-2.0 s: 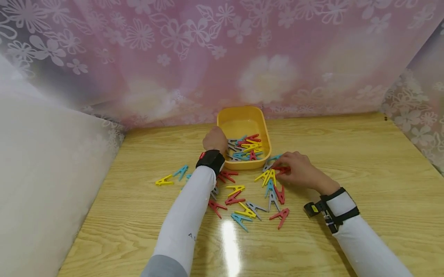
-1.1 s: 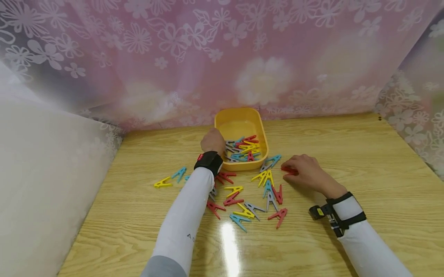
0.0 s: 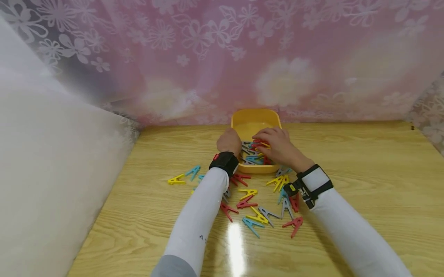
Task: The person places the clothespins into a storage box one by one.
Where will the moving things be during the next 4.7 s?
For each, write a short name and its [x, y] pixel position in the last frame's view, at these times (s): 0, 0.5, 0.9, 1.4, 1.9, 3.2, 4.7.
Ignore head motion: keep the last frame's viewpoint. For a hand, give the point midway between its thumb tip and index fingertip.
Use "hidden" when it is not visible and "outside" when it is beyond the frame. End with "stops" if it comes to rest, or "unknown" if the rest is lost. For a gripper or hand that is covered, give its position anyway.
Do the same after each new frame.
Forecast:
red clothespin: [259, 142] [261, 129] stops
blue clothespin: [291, 165] [291, 165] [291, 165] [292, 165] [306, 166] hidden [275, 139]
red clothespin: [295, 204] [295, 204] [295, 204] [295, 204] [295, 204] [295, 204] [299, 194]
right hand: [257, 144] [283, 148] [296, 157] [290, 166] [302, 168] [280, 147] [299, 191]

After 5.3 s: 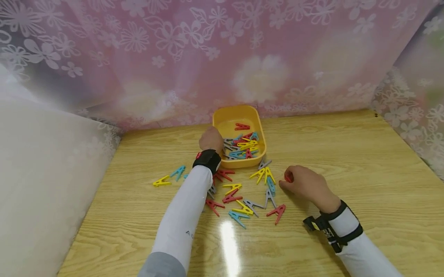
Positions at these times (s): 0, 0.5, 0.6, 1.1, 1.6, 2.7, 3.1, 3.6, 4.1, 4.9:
red clothespin: [289, 177] [276, 139] [269, 132] [234, 144] [234, 144] [234, 144] [234, 144] [234, 144] [234, 144] hidden
gray clothespin: [264, 165] [264, 165] [264, 165] [264, 165] [264, 165] [280, 157] [281, 140] [244, 136] hidden hidden
right hand: [286, 181] [272, 140] [264, 134] [262, 132] [273, 156] [289, 159] [289, 144] [256, 132] [266, 136] [277, 179]

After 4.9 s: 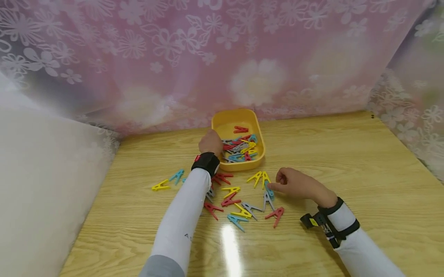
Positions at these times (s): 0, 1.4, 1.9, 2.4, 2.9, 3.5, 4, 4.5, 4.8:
blue clothespin: [270, 192] [279, 193] [274, 153] [237, 138] [229, 135] stops
yellow clothespin: [266, 178] [266, 178] [266, 178] [266, 178] [266, 178] [266, 178] [267, 176] [272, 177] [280, 163]
right hand: [276, 183] [286, 198] [282, 158] [253, 136] [267, 141] [274, 174] [273, 184] [279, 185] [284, 168]

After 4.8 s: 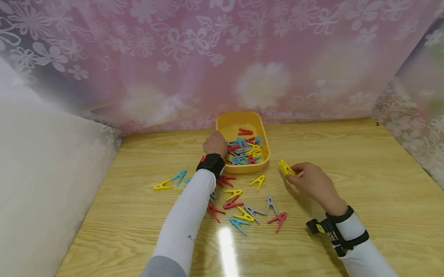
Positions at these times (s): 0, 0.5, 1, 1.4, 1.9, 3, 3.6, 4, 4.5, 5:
yellow clothespin: [286, 168] [270, 137] [242, 135] stops
yellow clothespin: [259, 182] [259, 182] [259, 182] [259, 182] [259, 182] [262, 184] [260, 142] [249, 142] stops
right hand: [289, 175] [274, 142] [264, 136] [279, 146] [281, 165] [258, 188] [259, 142] [253, 137] [265, 162] [273, 198]

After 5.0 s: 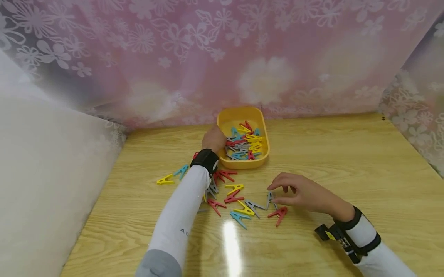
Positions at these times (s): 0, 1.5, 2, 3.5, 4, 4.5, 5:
red clothespin: [279, 215] [279, 181] [269, 142] [250, 141] stops
gray clothespin: [271, 200] [271, 200] [271, 200] [271, 200] [271, 196] [276, 197] [280, 181]
right hand: [273, 195] [274, 185] [264, 144] [276, 186] [276, 201] [284, 204] [285, 188]

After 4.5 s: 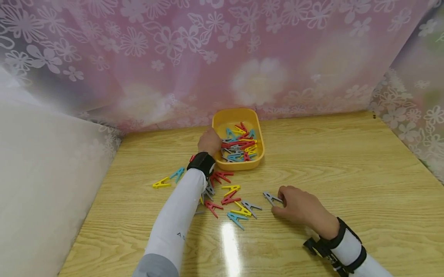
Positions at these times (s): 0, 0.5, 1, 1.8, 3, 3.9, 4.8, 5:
gray clothespin: [272, 199] [276, 183] [267, 140] hidden hidden hidden hidden hidden
gray clothespin: [250, 207] [250, 207] [250, 207] [250, 207] [250, 207] [264, 165] [235, 134] [235, 134]
right hand: [280, 206] [281, 190] [272, 146] [254, 127] [256, 210] [269, 171] [254, 121] [253, 127]

